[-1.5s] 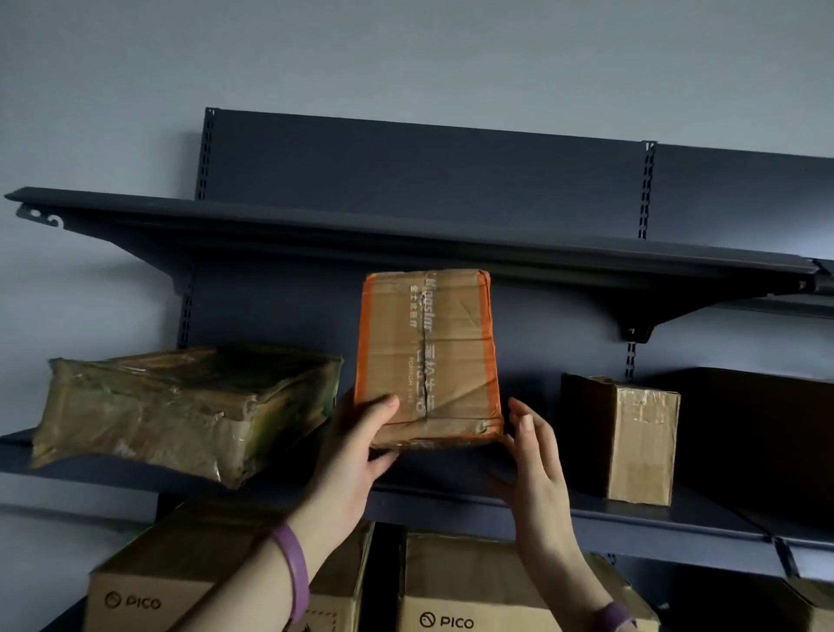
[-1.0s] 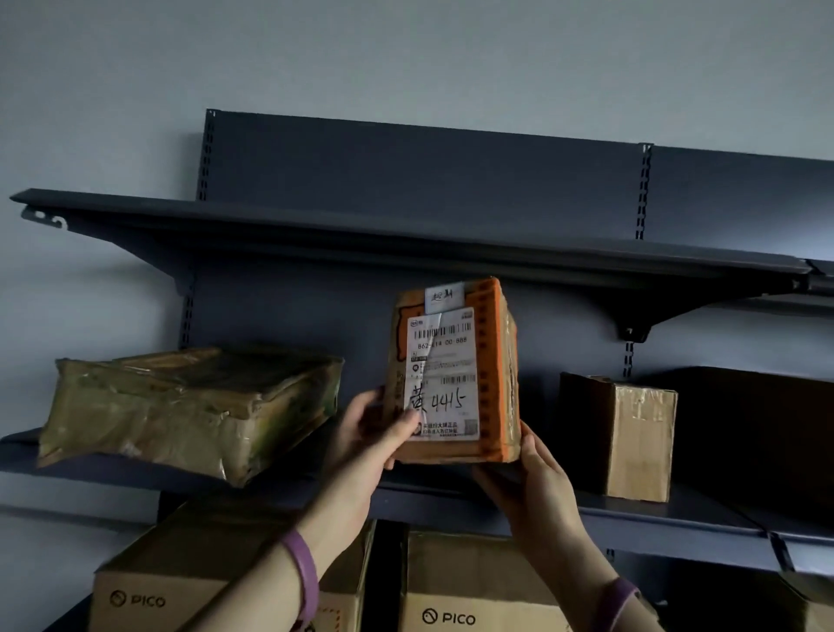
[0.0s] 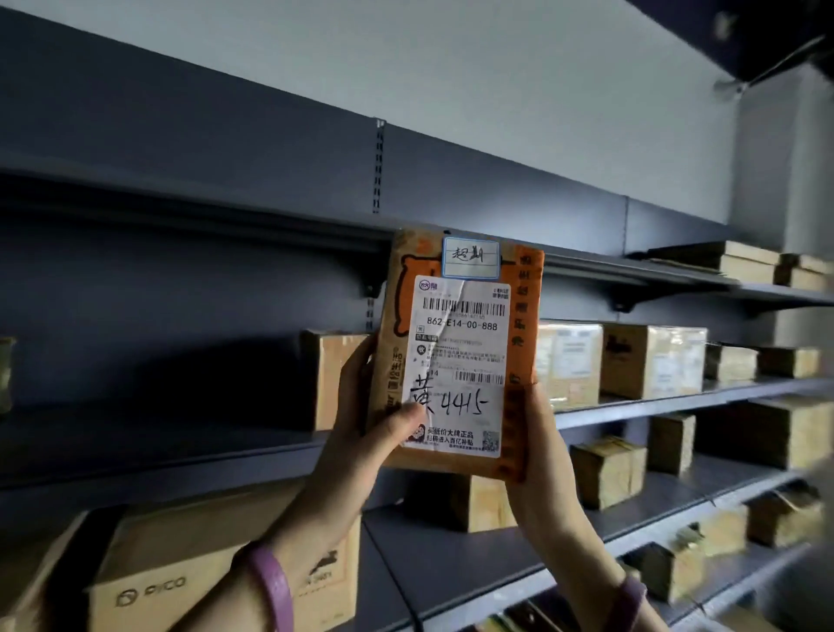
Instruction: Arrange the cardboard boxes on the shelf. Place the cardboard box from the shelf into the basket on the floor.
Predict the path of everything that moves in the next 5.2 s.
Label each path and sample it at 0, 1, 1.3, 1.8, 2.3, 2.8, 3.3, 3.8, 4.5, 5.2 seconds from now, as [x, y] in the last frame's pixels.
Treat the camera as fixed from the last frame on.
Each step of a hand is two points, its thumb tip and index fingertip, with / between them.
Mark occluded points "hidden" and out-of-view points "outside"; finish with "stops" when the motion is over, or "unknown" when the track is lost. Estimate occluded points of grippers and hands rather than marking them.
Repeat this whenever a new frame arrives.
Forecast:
small orange-edged cardboard box: [456, 354] outside outside outside outside outside outside outside outside outside
left hand: [421, 407]/[390, 337] outside outside outside outside outside outside outside outside outside
right hand: [510, 382]/[486, 350] outside outside outside outside outside outside outside outside outside

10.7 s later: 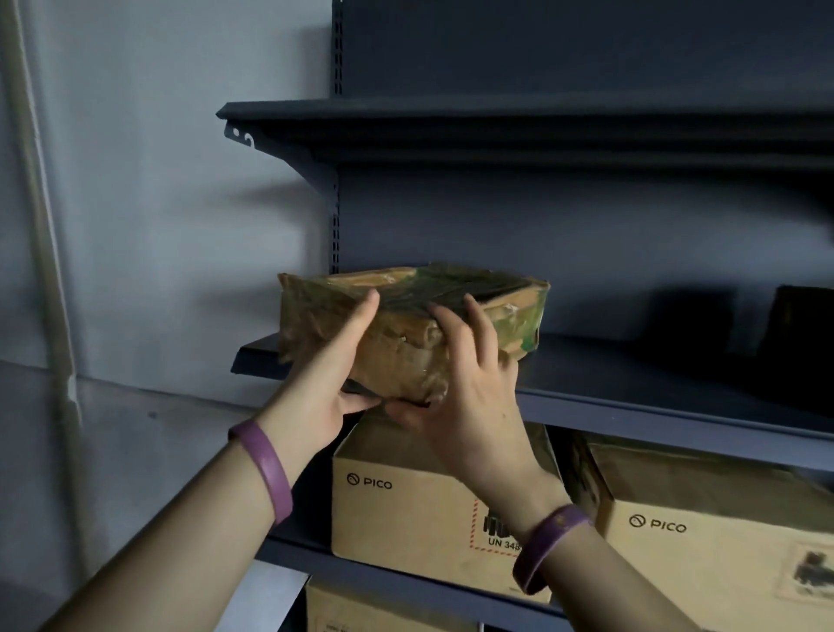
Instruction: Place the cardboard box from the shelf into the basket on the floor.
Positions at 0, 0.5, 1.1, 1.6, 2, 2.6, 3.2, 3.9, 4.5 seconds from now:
taped cardboard box with green tree print: [414, 326] [444, 343] [465, 317] [502, 238] [474, 278] [491, 313] [520, 328] outside hidden
left hand: [386, 291]/[370, 299] [339, 324]/[346, 322] [304, 358]/[319, 295] [302, 323]/[304, 275] [282, 292]/[297, 274] [322, 380]/[313, 294] [361, 365]/[363, 311] [799, 409]/[748, 326] outside
right hand: [386, 406]/[432, 308] [588, 302]/[604, 285] [667, 338]/[634, 318] [625, 357]/[644, 308] [617, 395]/[617, 334] [833, 320]/[719, 291] [724, 400]/[723, 324] outside unknown

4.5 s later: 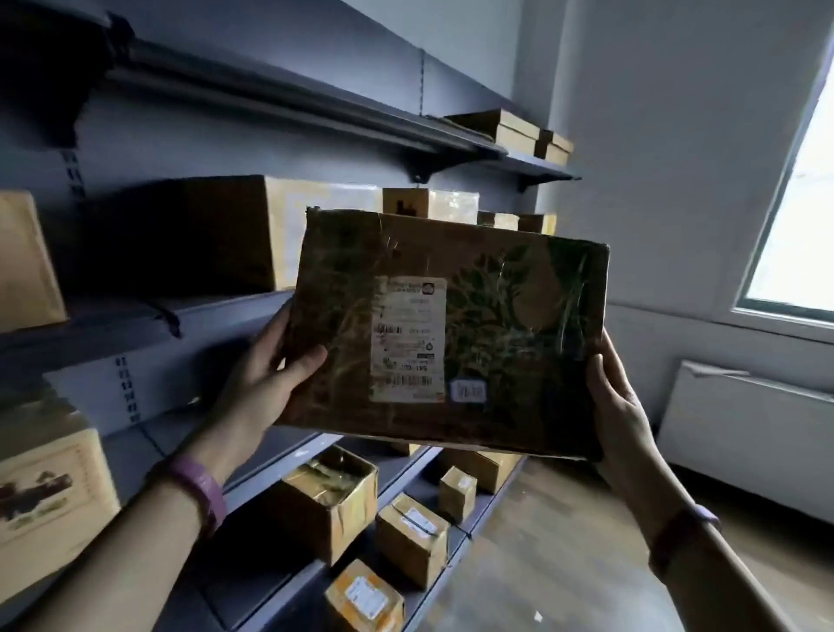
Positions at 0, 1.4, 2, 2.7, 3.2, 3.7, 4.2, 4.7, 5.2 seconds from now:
taped cardboard box with green tree print: [446, 332] [632, 294] [647, 294] [654, 294] [648, 330] [627, 395] [621, 424] [617, 435] [616, 432]
left hand: [326, 347]/[307, 295] [583, 290]/[581, 273] [605, 289]/[606, 278] [621, 292]/[621, 284] [618, 328]/[614, 321] [602, 391]/[599, 388] [595, 422]/[591, 418] [598, 434]/[595, 428] [605, 424]/[603, 420]
right hand: [590, 350]/[584, 313] [698, 308]/[699, 296] [695, 302]/[699, 294] [693, 301]/[695, 294] [683, 334]/[682, 332] [659, 402]/[658, 399] [648, 427]/[651, 426] [637, 444]/[646, 442] [622, 437]/[626, 437]

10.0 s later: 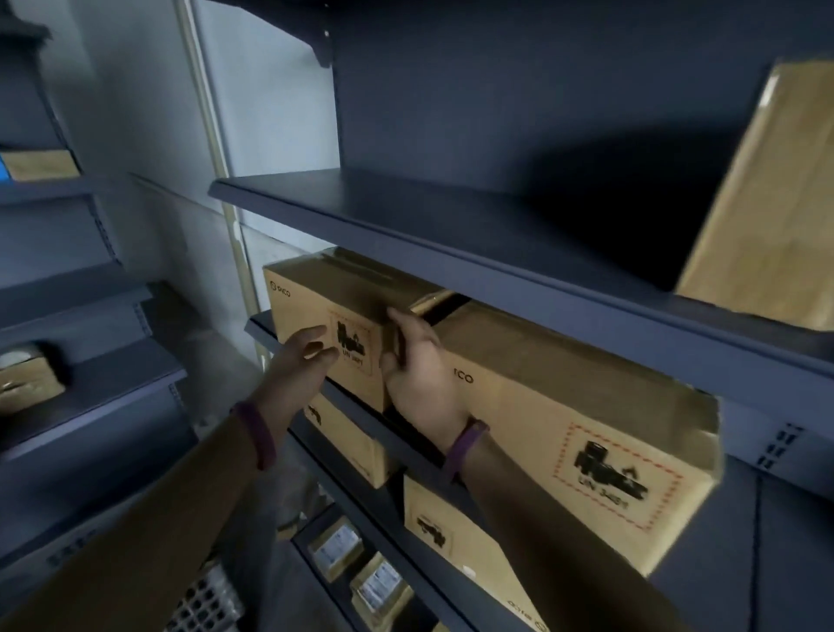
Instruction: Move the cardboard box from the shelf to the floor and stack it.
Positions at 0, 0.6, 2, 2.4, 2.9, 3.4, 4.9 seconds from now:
PICO cardboard box: [345, 317] [340, 317] [232, 380] [195, 410] [200, 388] [200, 380] hidden
left hand: [333, 345]/[327, 325] [285, 256]/[277, 247] [137, 350]/[144, 325] [111, 407]/[100, 361] [96, 328]/[110, 335] [51, 433]/[90, 373] unknown
right hand: [388, 352]/[391, 306] [395, 296]/[421, 287] [290, 452]/[305, 410] [221, 424]/[305, 371] [212, 456]/[254, 412] [230, 482]/[270, 411] unknown

